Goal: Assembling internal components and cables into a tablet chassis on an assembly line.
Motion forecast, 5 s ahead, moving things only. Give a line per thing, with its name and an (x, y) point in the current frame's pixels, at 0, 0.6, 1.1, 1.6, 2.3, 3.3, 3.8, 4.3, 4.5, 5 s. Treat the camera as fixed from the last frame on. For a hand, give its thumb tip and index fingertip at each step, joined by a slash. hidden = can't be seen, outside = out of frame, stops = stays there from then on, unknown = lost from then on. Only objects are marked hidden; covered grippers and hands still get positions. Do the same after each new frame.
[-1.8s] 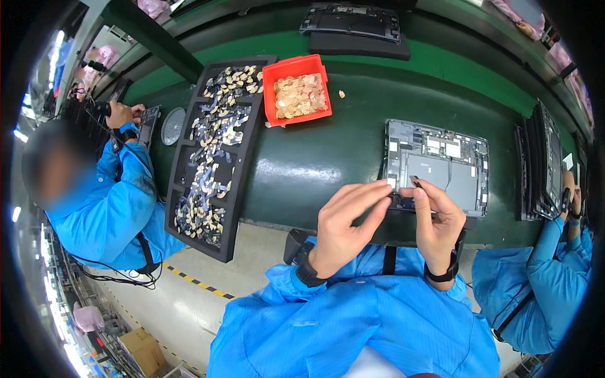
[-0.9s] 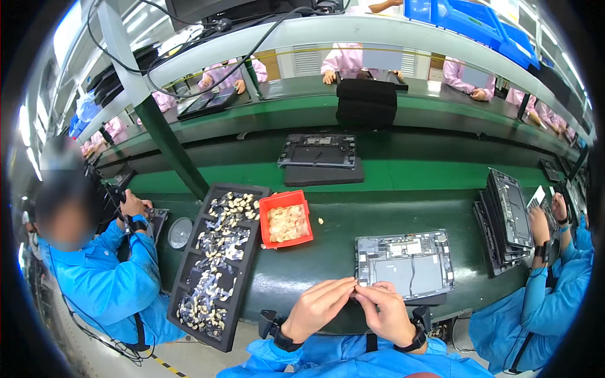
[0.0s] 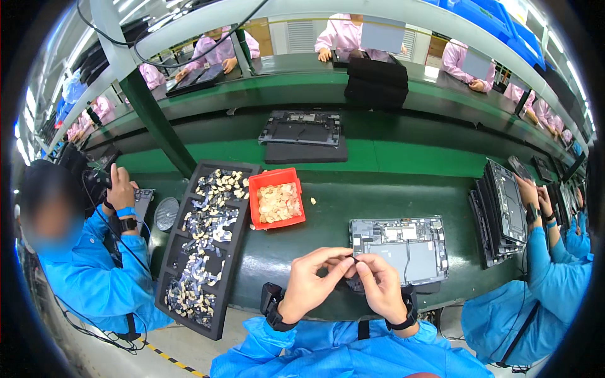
open tablet chassis: (399, 250) (399, 250) (399, 250) (399, 250) (399, 250) (389, 287) stops
small black flex cable: (354, 260) (364, 246) (351, 272) (352, 249) (411, 261) stops
left hand: (348, 264)/(346, 247) (340, 258)/(342, 249) (342, 274)/(346, 265) (287, 213)/(284, 218) (401, 264)/(404, 259) (396, 280)/(409, 263) (398, 282)/(408, 265) unknown
right hand: (355, 269)/(350, 262) (362, 264)/(358, 253) (358, 278)/(351, 269) (362, 262)/(358, 250) (417, 262)/(414, 254) (423, 264)/(421, 262) (420, 266)/(420, 264) stops

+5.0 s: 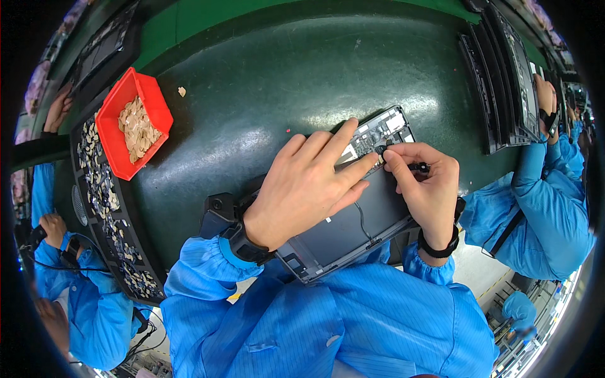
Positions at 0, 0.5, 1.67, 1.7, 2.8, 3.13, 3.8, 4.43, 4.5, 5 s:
open tablet chassis: (343, 198) (343, 198) (347, 188) (347, 186) (326, 183) (345, 157) outside outside stops
open tablet chassis: (518, 73) (518, 73) (518, 73) (518, 73) (518, 73) (518, 73) (518, 73) (506, 70) (508, 71) (506, 64)
small black flex cable: (383, 151) (383, 153) (410, 167) (409, 165) hidden hidden hidden hidden hidden hidden
black foam pad: hidden hidden hidden hidden hidden (368, 181) outside outside stops
left hand: (358, 185)/(371, 157) (360, 184)/(373, 156) (397, 181)/(401, 170) (397, 181)/(401, 170) (398, 189)/(395, 155) (399, 199)/(405, 164) (340, 228)/(342, 196) (335, 230)/(343, 214) stops
right hand: (390, 155)/(390, 151) (391, 155)/(389, 150) (430, 137)/(422, 131) (429, 138)/(421, 131) (411, 147)/(405, 146) (421, 145)/(421, 148) outside (523, 102)/(529, 118) (526, 104)/(533, 117) (530, 97)/(525, 107)

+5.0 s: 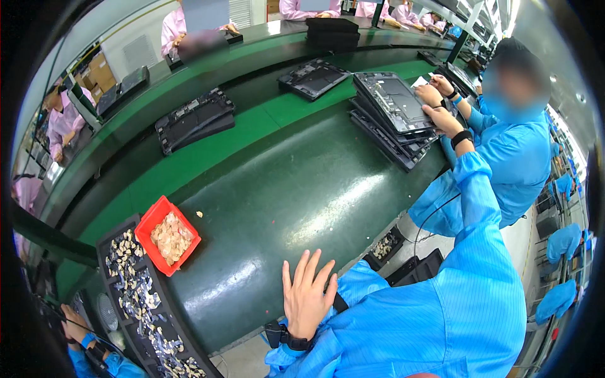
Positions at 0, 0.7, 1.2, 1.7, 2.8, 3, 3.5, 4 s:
open tablet chassis: (394, 102) (322, 224) (297, 225) (289, 228) stops
small black flex cable: hidden hidden hidden (114, 286) (265, 252) (261, 259) (257, 245) (259, 252)
left hand: (334, 278)/(331, 264) (180, 317)/(169, 313) (137, 296)/(133, 294) (113, 293)/(110, 287) (263, 262)/(251, 249) (257, 269)/(253, 261) (256, 261)/(247, 252) (254, 258)/(244, 251)
right hand: (422, 107)/(427, 117) (353, 174)/(345, 172) (317, 172)/(314, 171) (321, 190)/(310, 187) (273, 251)/(264, 251) (271, 255)/(261, 256) (269, 246)/(256, 244) (268, 253)/(256, 248)

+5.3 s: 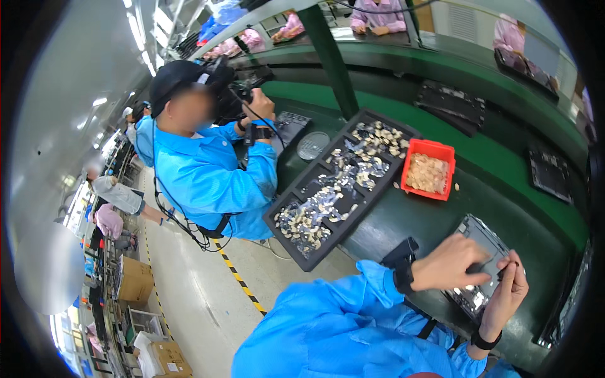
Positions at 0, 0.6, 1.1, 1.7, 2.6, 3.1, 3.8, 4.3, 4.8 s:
open tablet chassis: (478, 269) (455, 307) (456, 305) (445, 266) (462, 300) stops
small black flex cable: (507, 261) (500, 310) (497, 320) (522, 315) (501, 299) (495, 295) stops
left hand: (481, 276)/(480, 262) (445, 289)/(455, 265) (443, 302)/(456, 262) (434, 260)/(433, 263) (477, 288)/(496, 288) (474, 289)/(488, 292) (472, 293)/(489, 293) (474, 292)/(489, 292) (477, 293)/(492, 290)
right hand: (510, 265)/(508, 252) (499, 311)/(503, 306) (498, 320)/(501, 315) (517, 319)/(521, 311) (505, 298)/(505, 297) (497, 298)/(497, 297) stops

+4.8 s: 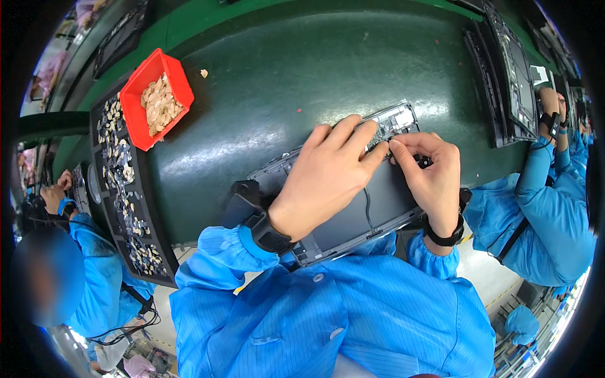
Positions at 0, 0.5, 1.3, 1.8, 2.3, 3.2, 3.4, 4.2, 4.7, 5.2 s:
open tablet chassis: (340, 186) (348, 182) (361, 182) (360, 181) (361, 182) (347, 169) (371, 111) outside outside outside
small black flex cable: (389, 146) (425, 161) (418, 160) (419, 159) (421, 156) hidden hidden hidden hidden hidden
left hand: (360, 164)/(381, 145) (417, 178)/(428, 152) (406, 174)/(409, 165) (407, 174)/(411, 164) (415, 170)/(418, 160) (400, 205)/(415, 162) (390, 243)/(405, 187) (257, 204)/(255, 197) (267, 195)/(260, 183) (253, 185)/(247, 177)
right hand: (397, 145)/(397, 145) (430, 138)/(439, 115) (447, 131)/(453, 117) (447, 132)/(453, 117) (445, 132)/(451, 118) (430, 148)/(425, 148) (459, 96)/(454, 88) outside outside outside

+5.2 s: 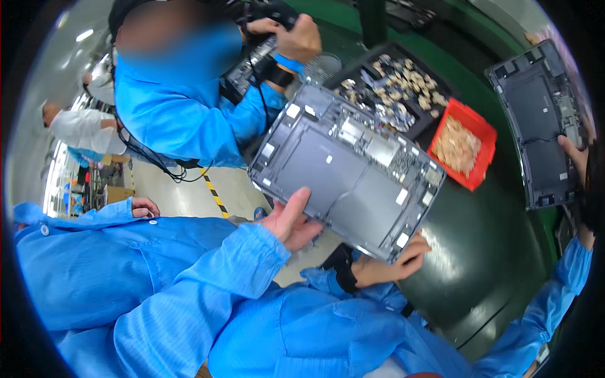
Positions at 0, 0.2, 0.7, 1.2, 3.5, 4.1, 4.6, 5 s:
open tablet chassis: (539, 125) (522, 183) (488, 250) (501, 249) (496, 236) stops
open tablet chassis: (347, 170) (347, 170) (348, 179) (401, 203) (547, 298) (559, 298) stops
small black flex cable: hidden hidden hidden hidden hidden (452, 201) (458, 213) (475, 204)
left hand: (413, 240)/(419, 234) (413, 245)/(419, 239) (393, 268)/(405, 231) (397, 266)/(396, 238) (334, 101)/(332, 94) (444, 197)/(452, 178) (456, 209)/(460, 203) (472, 195)/(474, 178)
right hand: (523, 135)/(535, 105) (537, 210)/(556, 179) (502, 263)/(517, 238) (516, 249)/(529, 227) (543, 317)/(551, 308) (449, 218)/(445, 206) (457, 221)/(452, 210) (472, 215)/(468, 201)

